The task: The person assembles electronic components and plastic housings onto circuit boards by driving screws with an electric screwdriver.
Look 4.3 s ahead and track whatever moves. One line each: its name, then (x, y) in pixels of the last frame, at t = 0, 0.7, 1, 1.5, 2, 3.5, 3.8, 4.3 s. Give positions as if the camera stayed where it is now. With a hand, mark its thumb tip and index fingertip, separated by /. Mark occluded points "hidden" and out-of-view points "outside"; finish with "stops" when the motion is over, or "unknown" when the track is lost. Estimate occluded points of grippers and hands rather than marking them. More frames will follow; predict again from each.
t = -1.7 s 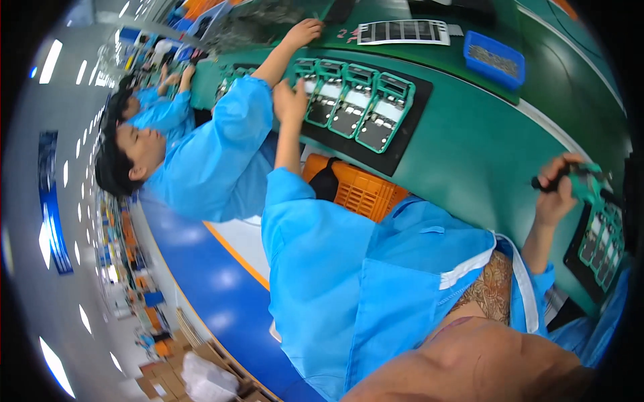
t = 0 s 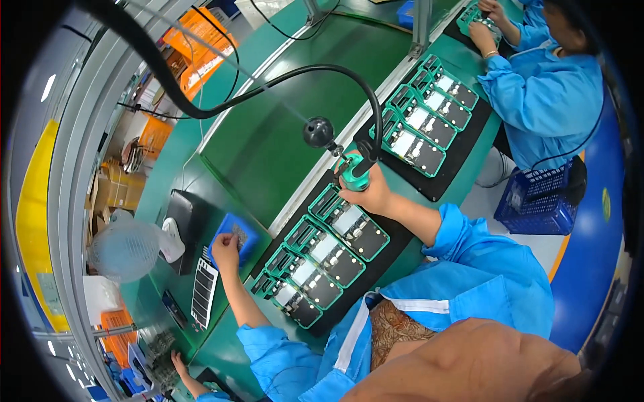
green and black electric screwdriver: (354, 173) (392, 162) (386, 184) (378, 195) (375, 197) (358, 174) (355, 180) (350, 220)
left hand: (234, 235)/(232, 237) (252, 226)/(250, 220) (350, 225)/(346, 222) (360, 229)/(353, 229) (358, 228)/(351, 228) (222, 227)/(226, 238) (265, 235)/(260, 240) (347, 241)/(338, 242)
right hand: (337, 195)/(338, 171) (378, 183)/(359, 158) (414, 204)/(356, 172) (410, 230)/(349, 186) (408, 229)/(345, 186) (343, 201)/(339, 170) (343, 204)/(339, 171) (391, 252)/(325, 213)

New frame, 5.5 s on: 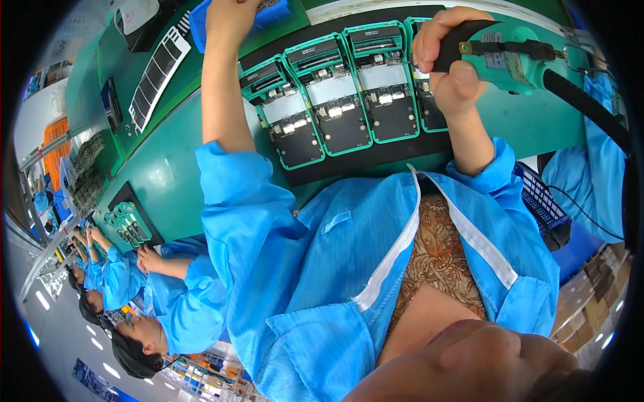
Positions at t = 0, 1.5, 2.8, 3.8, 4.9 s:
green and black electric screwdriver: (488, 54) (483, 97) (404, 51) (429, 113) (291, 70)
left hand: outside/(256, 2) (361, 90)/(356, 83) outside/(259, 1) (330, 109)/(327, 102) (254, 90)/(239, 83)
right hand: (464, 76)/(442, 14) (498, 200)/(424, 37) (380, 82)/(361, 22) (465, 198)/(364, 59) (303, 135)/(283, 48)

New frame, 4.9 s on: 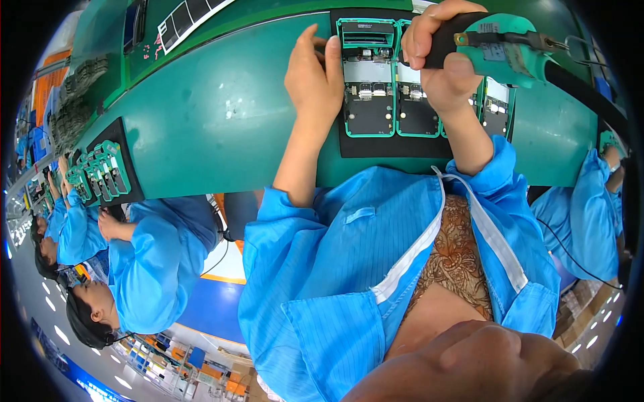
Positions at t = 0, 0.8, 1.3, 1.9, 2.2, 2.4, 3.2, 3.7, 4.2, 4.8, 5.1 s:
green and black electric screwdriver: (481, 46) (454, 42) (565, 126) (576, 167) (573, 141) (555, 119) (268, 85) (228, 97) (227, 99) (185, 145) (178, 159)
black tray with four green housings: (435, 86) (435, 86) (453, 89) (535, 84) (533, 97) (533, 97) (533, 97) (533, 97) (533, 97) (533, 97) hidden
black tray with four green housings: (104, 170) (104, 170) (104, 170) (104, 170) (104, 170) (104, 170) (183, 138) (172, 144) (185, 134) stops
left hand: (331, 43)/(312, 31) (336, 53)/(316, 47) (404, 94)/(387, 66) (521, 115)/(531, 94) (455, 101)/(457, 86) (261, 64)/(257, 49) (156, 148)/(146, 143) (155, 144)/(145, 136) (131, 112)/(125, 102) (151, 43)/(153, 41) (136, 65)/(136, 61)
right hand: (485, 104)/(459, 21) (393, 48)/(409, 16) (558, 144)/(546, 85) (558, 166)/(566, 129) (569, 157)/(557, 103) (549, 136)/(529, 78) (243, 100)/(243, 74) (206, 98)/(215, 75) (201, 106)/(220, 71) (177, 158)/(187, 102) (172, 182)/(182, 109)

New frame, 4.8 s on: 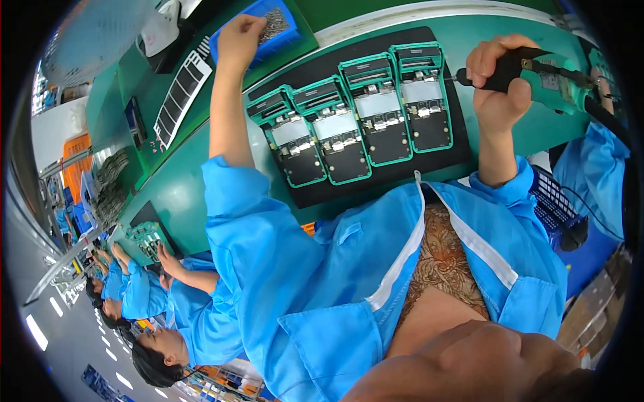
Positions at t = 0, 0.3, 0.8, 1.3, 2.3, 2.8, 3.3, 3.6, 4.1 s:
green and black electric screwdriver: (538, 76) (544, 87) (563, 120) (548, 122) (526, 79) (510, 71) (547, 111) (546, 119) (506, 96)
left hand: (265, 21)/(262, 22) (283, 21)/(277, 20) (427, 109)/(422, 100) (428, 112)/(419, 107) (267, 25)/(262, 25) (247, 20)/(248, 18) (416, 98)/(414, 91) (424, 107)/(420, 100) (374, 64)/(361, 53)
right hand: (522, 91)/(502, 40) (544, 110)/(510, 44) (566, 200)/(530, 73) (545, 206)/(507, 73) (509, 93)/(491, 43) (504, 108)/(493, 58) (552, 170)/(514, 63) (551, 195)/(511, 75) (513, 157)/(471, 50)

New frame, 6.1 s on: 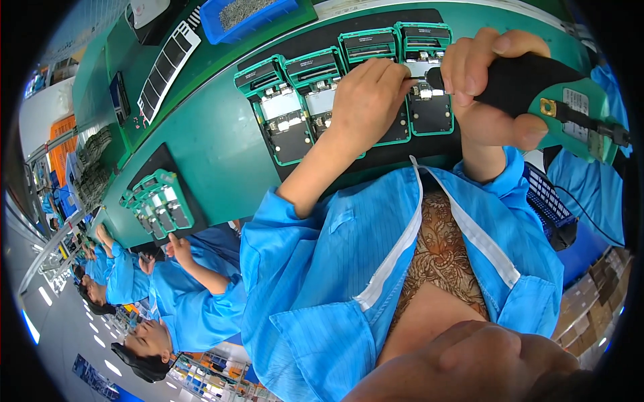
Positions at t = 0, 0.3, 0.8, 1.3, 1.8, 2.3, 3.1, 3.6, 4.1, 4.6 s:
green and black electric screwdriver: (541, 96) (516, 67) (489, 55) (486, 53) (468, 46) (459, 35) (427, 91) (392, 56) (386, 53) (384, 57)
left hand: (410, 86)/(405, 79) (351, 28)/(337, 2) outside outside outside outside (352, 98)/(340, 96) outside outside outside
right hand: (547, 182)/(503, 43) (523, 115)/(474, 15) (473, 85)/(436, 16) (476, 85)/(436, 13) (427, 69)/(416, 26) (418, 53)/(412, 20) (442, 179)/(357, 40) (376, 93)/(344, 31) (364, 88)/(341, 33) (352, 92)/(338, 46)

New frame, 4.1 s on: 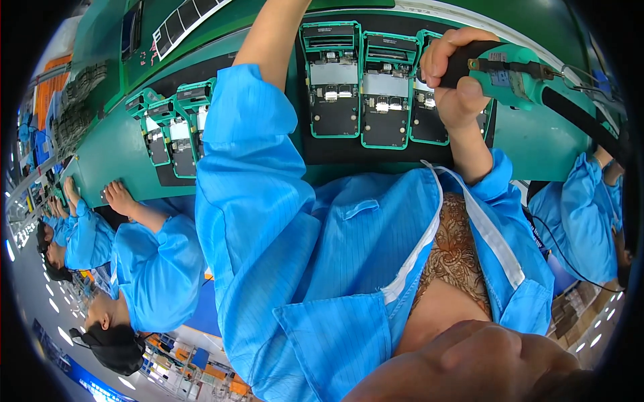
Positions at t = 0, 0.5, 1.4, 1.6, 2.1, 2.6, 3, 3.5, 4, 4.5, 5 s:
green and black electric screwdriver: (493, 70) (483, 71) (509, 120) (490, 123) (431, 29) (430, 32) (404, 28) (553, 69) (578, 146) (541, 99) (412, 80)
black tray with four green housings: (406, 90) (406, 90) (406, 90) (406, 90) (406, 90) (406, 90) (406, 90) (462, 96) (610, 168) (527, 104) (527, 104)
black tray with four green housings: (186, 126) (186, 126) (186, 126) (186, 126) (186, 126) (186, 126) (186, 126) (186, 126) (186, 126) (186, 126) (217, 127)
left hand: outside outside (387, 104)/(381, 98) (382, 103)/(378, 94) (348, 93)/(309, 63) (345, 91)/(301, 65) (338, 89)/(293, 69) (393, 99)/(371, 77) (590, 175)/(589, 131) (366, 103)/(366, 88) (157, 136)/(151, 136)
right hand: (471, 90)/(450, 33) (451, 87)/(438, 41) (518, 183)/(461, 56) (486, 178)/(438, 54) (425, 69)/(407, 10) (441, 101)/(413, 29) (392, 92)/(373, 26) (546, 78)/(517, 30) (560, 147)/(569, 108) (530, 111)/(508, 67) (379, 98)/(371, 61)

